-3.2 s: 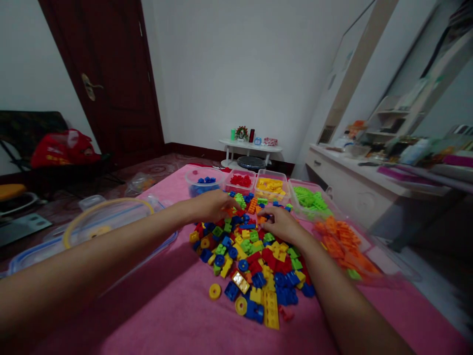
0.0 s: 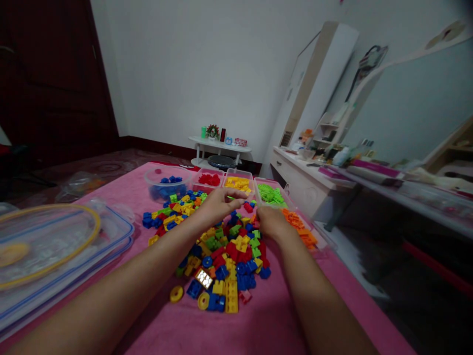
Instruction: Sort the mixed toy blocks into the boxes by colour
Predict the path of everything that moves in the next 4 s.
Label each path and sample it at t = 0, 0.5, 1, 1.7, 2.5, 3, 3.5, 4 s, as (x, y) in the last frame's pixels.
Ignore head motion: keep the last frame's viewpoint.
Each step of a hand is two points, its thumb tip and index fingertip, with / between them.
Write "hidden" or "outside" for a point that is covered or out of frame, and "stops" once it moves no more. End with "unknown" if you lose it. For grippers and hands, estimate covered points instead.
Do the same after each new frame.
left hand: (247, 202)/(247, 200) (236, 192)/(240, 191) (226, 178)/(231, 177) (216, 169)/(220, 169) (186, 162)/(190, 160) (186, 162)/(192, 161) (190, 172)/(193, 170) (195, 212)/(197, 208)
right hand: (261, 223)/(257, 220) (262, 217)/(259, 217) (265, 225)/(264, 228) (272, 212)/(283, 207) (225, 332)/(213, 270) (198, 229)/(200, 213) (181, 218)/(183, 211) (223, 211)/(221, 202)

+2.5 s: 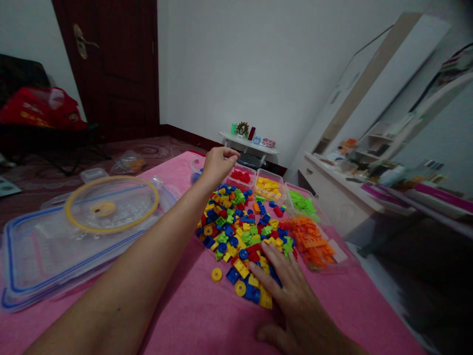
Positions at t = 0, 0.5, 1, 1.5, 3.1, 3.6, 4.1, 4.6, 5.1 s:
left hand: (237, 158)/(239, 157) (237, 159)/(241, 158) (236, 168)/(238, 167) (233, 206)/(234, 202) (253, 187)/(248, 199) (257, 186)/(258, 197) (249, 187)/(245, 191) (245, 228)/(241, 216) (235, 214)/(234, 206)
right hand: (262, 324)/(255, 264) (239, 222)/(239, 208) (222, 209)/(223, 203) (262, 211)/(258, 202) (259, 202)/(262, 199) (257, 197)/(260, 192) (258, 215)/(256, 209) (264, 241)/(263, 233) (252, 217)/(246, 207)

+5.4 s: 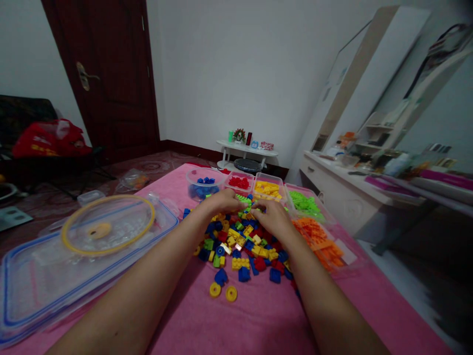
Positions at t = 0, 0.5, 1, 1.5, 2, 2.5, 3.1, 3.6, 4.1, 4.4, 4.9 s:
handful of green blocks: hidden (253, 200) (290, 194) (324, 195) hidden hidden hidden hidden hidden hidden hidden
handful of yellow blocks: hidden (241, 206) (235, 188) (229, 187) (238, 189) (259, 196) hidden hidden hidden hidden hidden
left hand: (249, 208)/(237, 213) (255, 191)/(249, 204) (227, 174)/(235, 176) (231, 182)/(230, 179) (234, 177)/(239, 179) (246, 171)/(256, 181) (250, 209)/(255, 206) (241, 212)/(245, 213) (234, 216)/(240, 218) (234, 205)/(233, 209) (234, 198)/(233, 202)
right hand: (254, 212)/(252, 209) (252, 204)/(251, 198) (298, 185)/(288, 183) (333, 186)/(323, 186) (311, 173)/(297, 179) (266, 189)/(261, 187) (264, 185)/(263, 185) (260, 213)/(257, 208) (264, 221)/(259, 217) (244, 226)/(243, 221) (245, 221)/(243, 221)

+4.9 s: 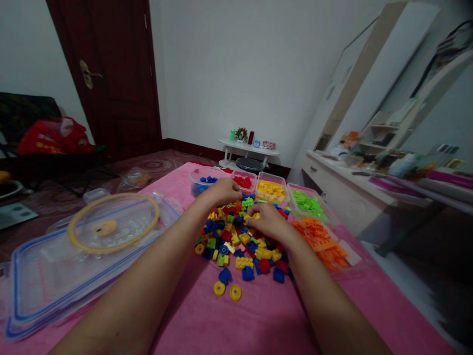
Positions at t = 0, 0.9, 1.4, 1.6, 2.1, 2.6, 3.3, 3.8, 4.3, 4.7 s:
handful of yellow blocks: hidden (256, 210) hidden hidden hidden (253, 209) (265, 197) hidden hidden hidden
left hand: (238, 197)/(236, 202) (251, 187)/(257, 202) (248, 194)/(245, 195) (230, 216)/(231, 210) (239, 223)/(240, 217) (254, 191)/(262, 202) (274, 189)/(271, 189) (289, 182)/(286, 182) (282, 217)/(284, 214) (277, 216)/(276, 212)
right hand: (249, 221)/(247, 220) (257, 189)/(250, 189) (263, 242)/(262, 237) (266, 249)/(264, 244) (264, 211)/(265, 212) (259, 193)/(260, 190) (338, 164)/(329, 166) (339, 168)/(330, 169) (331, 166)/(324, 169) (311, 173)/(304, 175)

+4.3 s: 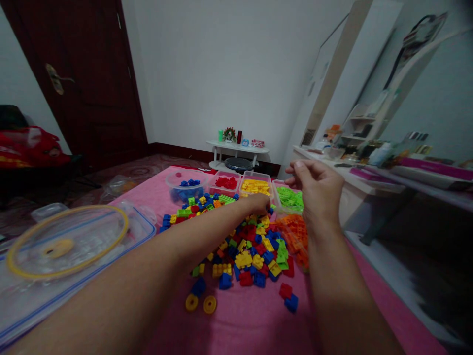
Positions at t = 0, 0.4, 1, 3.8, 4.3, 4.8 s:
handful of red blocks: hidden hidden (239, 224) (220, 192) (224, 182) hidden
left hand: (265, 215)/(267, 213) (256, 216)/(255, 211) (248, 230)/(248, 226) (231, 182)/(231, 186) (229, 160)/(229, 165) unknown
right hand: (297, 160)/(292, 163) (279, 169)/(274, 172) (257, 180)/(253, 183) (259, 174)/(259, 171) (261, 176)/(259, 174) (248, 211)/(249, 197)

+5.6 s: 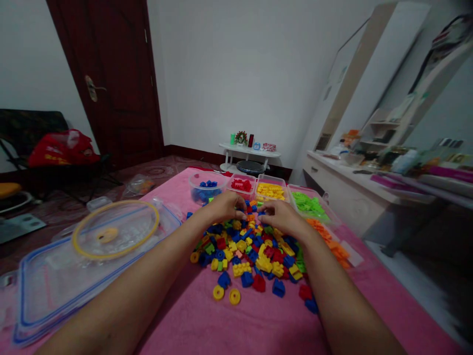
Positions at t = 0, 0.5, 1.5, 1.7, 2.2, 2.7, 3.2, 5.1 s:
handful of blue blocks: hidden (242, 211) (244, 205) (237, 186) (211, 183) hidden hidden hidden
left hand: (246, 218)/(246, 213) (253, 202)/(245, 211) (248, 192)/(254, 203) (241, 177)/(243, 183) (220, 173)/(216, 177) (214, 209)/(210, 206) (209, 220)/(213, 220) (247, 208)/(250, 209)
right hand: (260, 218)/(257, 214) (258, 237)/(259, 234) (258, 194)/(256, 190) (262, 192)/(260, 190) (262, 193)/(259, 192) (239, 220)/(236, 204) (240, 228)/(234, 220) (318, 174)/(316, 176)

